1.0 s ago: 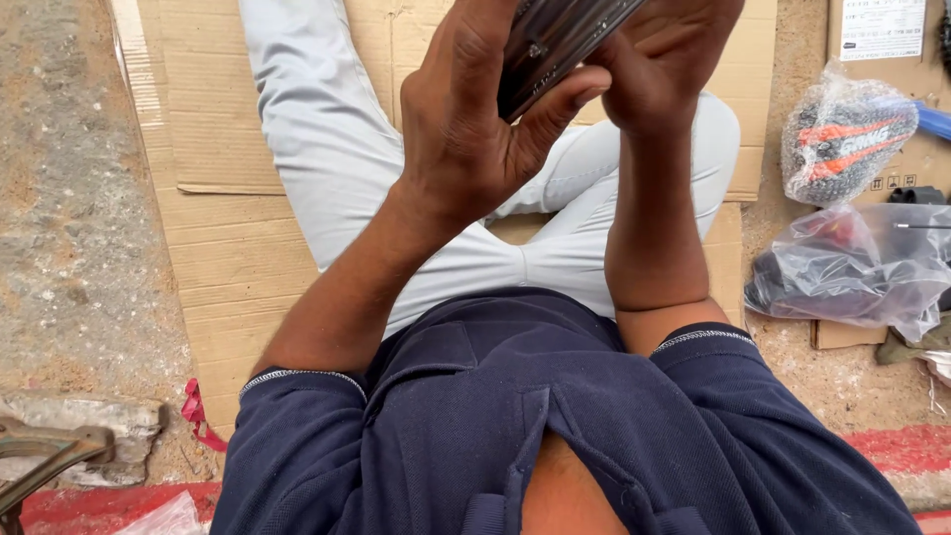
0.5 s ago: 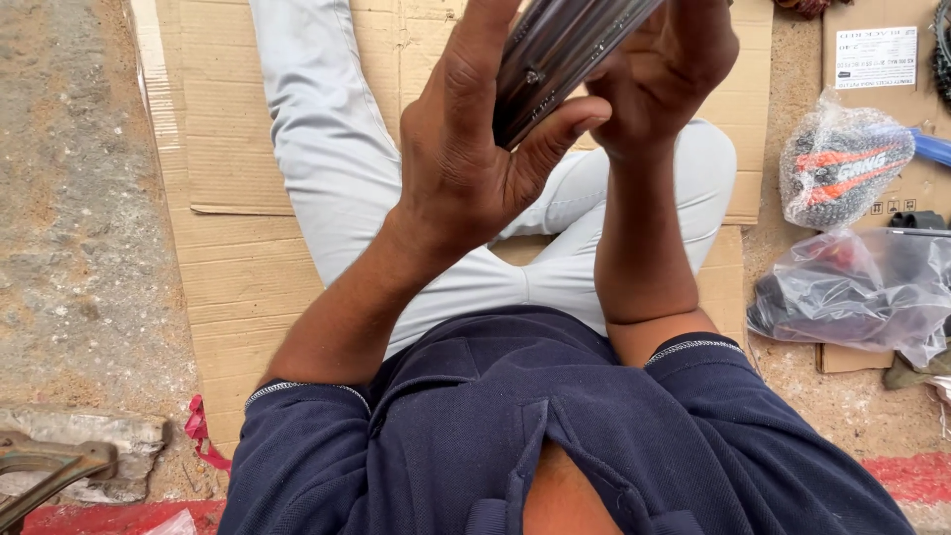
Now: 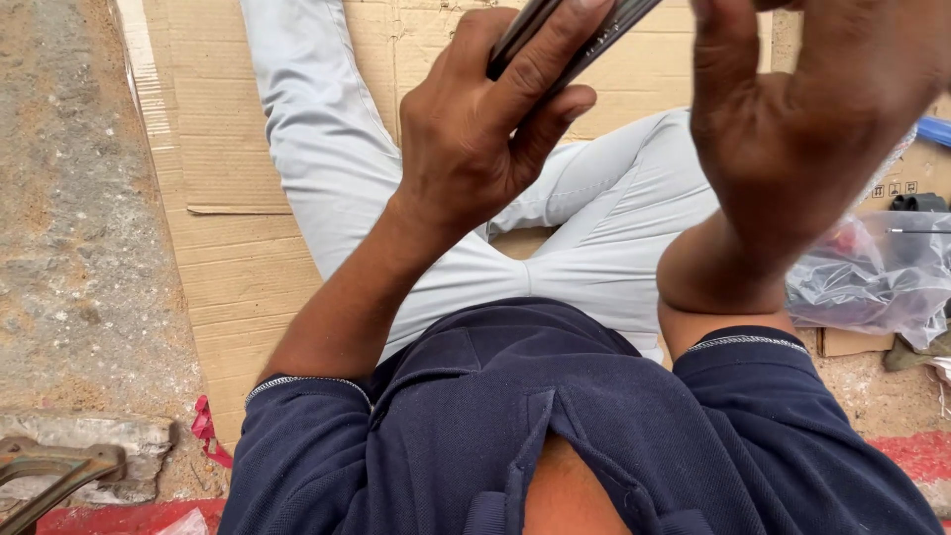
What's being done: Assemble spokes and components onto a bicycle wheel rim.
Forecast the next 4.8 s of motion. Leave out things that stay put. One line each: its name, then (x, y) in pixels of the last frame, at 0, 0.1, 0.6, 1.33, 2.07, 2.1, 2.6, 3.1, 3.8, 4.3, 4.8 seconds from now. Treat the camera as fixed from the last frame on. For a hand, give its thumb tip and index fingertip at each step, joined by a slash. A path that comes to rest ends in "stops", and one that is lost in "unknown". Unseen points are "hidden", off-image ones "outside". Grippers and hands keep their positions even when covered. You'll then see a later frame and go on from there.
metal bicycle wheel rim: (576, 30) (575, 24) (597, 28) (632, 31) (644, 34) (634, 34) (646, 33) (625, 39) (596, 30) (563, 26) (601, 27)
small dark metal hand tool: hidden (791, 7) hidden hidden hidden hidden hidden hidden hidden outside hidden
left hand: (582, 117)/(592, 4) (575, 121)/(593, 11) (599, 133)/(608, 12) (643, 135)/(636, 31) (644, 145)/(654, 32) (638, 144)/(650, 31) (646, 148)/(655, 35) (611, 121)/(635, 42) (597, 150)/(597, 49) (572, 140)/(562, 38) (589, 130)/(583, 26)
right hand: (724, 4)/outside (691, 57)/outside outside (617, 63)/outside (675, 74)/(702, 8) (677, 68)/(700, 8) (657, 77)/outside (769, 4)/(776, 8) (619, 14)/outside (543, 25)/(558, 5) (556, 14)/outside

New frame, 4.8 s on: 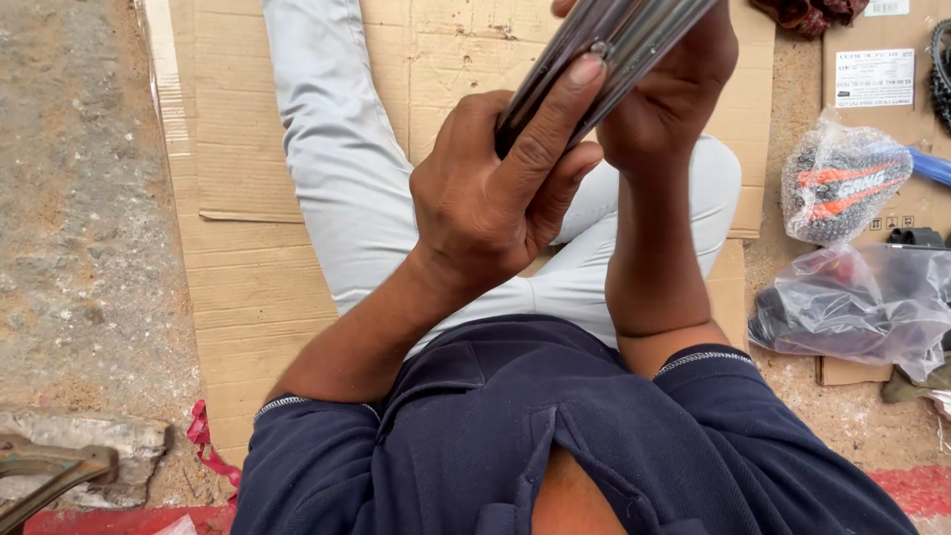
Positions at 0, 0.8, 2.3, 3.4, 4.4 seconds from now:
metal bicycle wheel rim: (606, 56) (598, 77) (502, 75) (523, 87) (647, 109)
left hand: (592, 156)/(590, 59) (589, 164)/(516, 34) (543, 127)/(519, 38) (537, 148)/(531, 71) (636, 184)/(656, 109)
right hand: (562, 40)/(577, 22) (631, 51)/(652, 1) outside/(725, 29) unknown

